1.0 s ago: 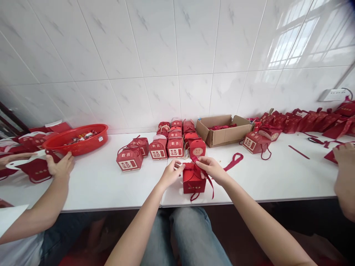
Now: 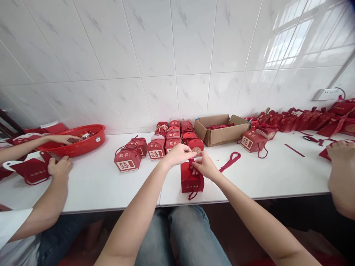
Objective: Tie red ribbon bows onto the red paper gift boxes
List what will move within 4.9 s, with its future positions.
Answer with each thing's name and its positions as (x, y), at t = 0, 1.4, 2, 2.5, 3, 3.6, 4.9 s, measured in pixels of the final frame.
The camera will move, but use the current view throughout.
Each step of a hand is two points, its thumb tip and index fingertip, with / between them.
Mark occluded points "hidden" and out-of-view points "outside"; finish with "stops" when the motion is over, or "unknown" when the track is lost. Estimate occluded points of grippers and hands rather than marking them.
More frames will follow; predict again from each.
red satin ribbon: (192, 161) (192, 162) (189, 163) (189, 163) (189, 165) (191, 168) (189, 169)
left hand: (198, 153)/(190, 159) (187, 162)/(188, 160) (189, 164)/(188, 163) (188, 162)/(189, 162) (187, 170)/(188, 169) (186, 171)/(190, 168) (183, 168)/(188, 167)
right hand: (191, 163)/(195, 158) (189, 161)/(198, 158) (190, 162)/(191, 163) (189, 162)/(190, 170) (190, 163)/(188, 171) (194, 174)/(190, 172) (200, 169)/(191, 169)

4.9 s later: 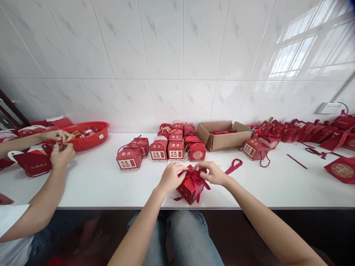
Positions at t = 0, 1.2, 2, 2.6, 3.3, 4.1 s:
red satin ribbon: (191, 172) (190, 174) (192, 178) (195, 177) (200, 175) (198, 180)
left hand: (185, 171)/(190, 171) (189, 172)/(185, 175) (189, 175)/(183, 179) (188, 166)/(187, 176) (197, 175)/(195, 176) (197, 175)/(194, 179)
right hand: (203, 173)/(193, 172) (202, 174)/(190, 174) (204, 177)/(193, 178) (204, 166)/(200, 160) (210, 178)/(208, 179) (207, 194)/(202, 195)

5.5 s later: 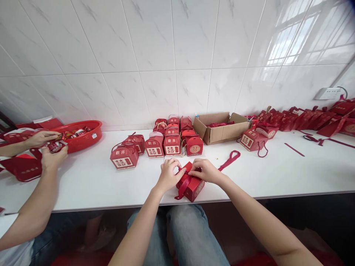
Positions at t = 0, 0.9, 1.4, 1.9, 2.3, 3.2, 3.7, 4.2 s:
red hexagonal gift box with gold emblem: (191, 183) (192, 183) (194, 182) (191, 181) (204, 180) (294, 159) (306, 152) (306, 152)
red satin ribbon: (187, 175) (196, 175) (194, 173) (191, 175) (204, 176) (298, 153) (309, 142) (309, 142)
red gift box with double happiness label: (253, 140) (253, 140) (253, 140) (253, 140) (253, 140) (253, 140) (253, 137) (243, 128)
left hand: (184, 168)/(181, 170) (192, 172)/(192, 173) (192, 171)/(192, 170) (157, 177)/(154, 169) (160, 178)/(157, 171) (159, 177)/(157, 171) (158, 177)/(156, 171) (195, 149)/(194, 146)
right hand: (188, 171)/(192, 174) (203, 186)/(201, 180) (199, 193)/(200, 185) (188, 197)/(210, 171) (200, 192)/(218, 172) (275, 159)/(317, 162) (244, 142)/(271, 140) (232, 139)/(255, 128)

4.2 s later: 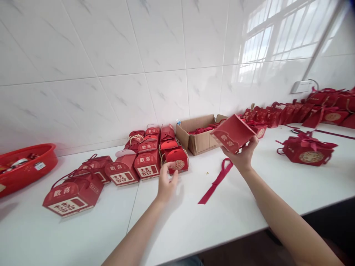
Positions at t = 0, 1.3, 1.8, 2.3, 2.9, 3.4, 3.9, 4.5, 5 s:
red gift box with double happiness label: (233, 134) (186, 183) (190, 188) (189, 191) (190, 191) (191, 190) (189, 191) (188, 188) (181, 186)
left hand: (176, 171)/(175, 165) (183, 189)/(175, 165) (192, 199)/(178, 166) (189, 200)/(185, 177) (192, 203)/(177, 167) (191, 201)/(176, 167) (191, 201)/(175, 166) (170, 186)/(159, 165) (176, 127)/(174, 125)
right hand: (221, 149)/(248, 132) (195, 190)/(194, 157) (193, 179)/(194, 176) (194, 181)/(194, 183) (204, 183)/(192, 166) (205, 186)/(192, 164) (199, 191)/(191, 176) (196, 198)/(191, 161) (195, 211)/(186, 165)

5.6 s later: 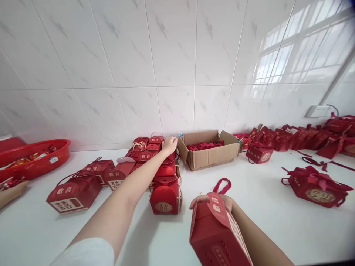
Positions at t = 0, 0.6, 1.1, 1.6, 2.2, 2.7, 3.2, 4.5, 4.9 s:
red gift box with double happiness label: (216, 233) (197, 121) (172, 136) (169, 132) (170, 134) (173, 122) (270, 149) (279, 161) (279, 161)
left hand: (177, 139)/(177, 139) (180, 154)/(176, 144) (179, 157)/(175, 146) unknown
right hand: (231, 212)/(192, 205) (198, 118)/(199, 114) (169, 133)/(173, 128) (172, 134)/(174, 127) (166, 137)/(169, 127) (173, 124)/(175, 120) (268, 163)/(282, 151) (244, 190)/(255, 185) (250, 183)/(259, 180)

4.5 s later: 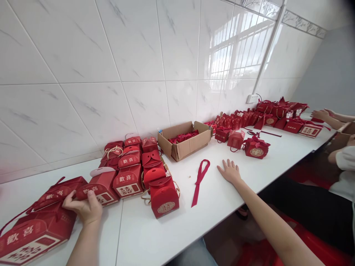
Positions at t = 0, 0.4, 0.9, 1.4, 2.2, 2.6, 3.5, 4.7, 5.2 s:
red gift box with double happiness label: (236, 140) (236, 140) (235, 137) (209, 152) stops
small red gift box with gold print: (149, 145) (149, 145) (149, 145) (149, 145) (153, 148) (151, 149) (152, 150) (153, 149) (155, 150)
right hand: (218, 166)/(224, 160) (221, 160)/(226, 156) (226, 132)/(226, 133) (211, 141)/(214, 144) (187, 163)/(189, 166) (210, 155)/(205, 141) (205, 154)/(199, 145) (204, 153)/(200, 146) (206, 165)/(196, 163)

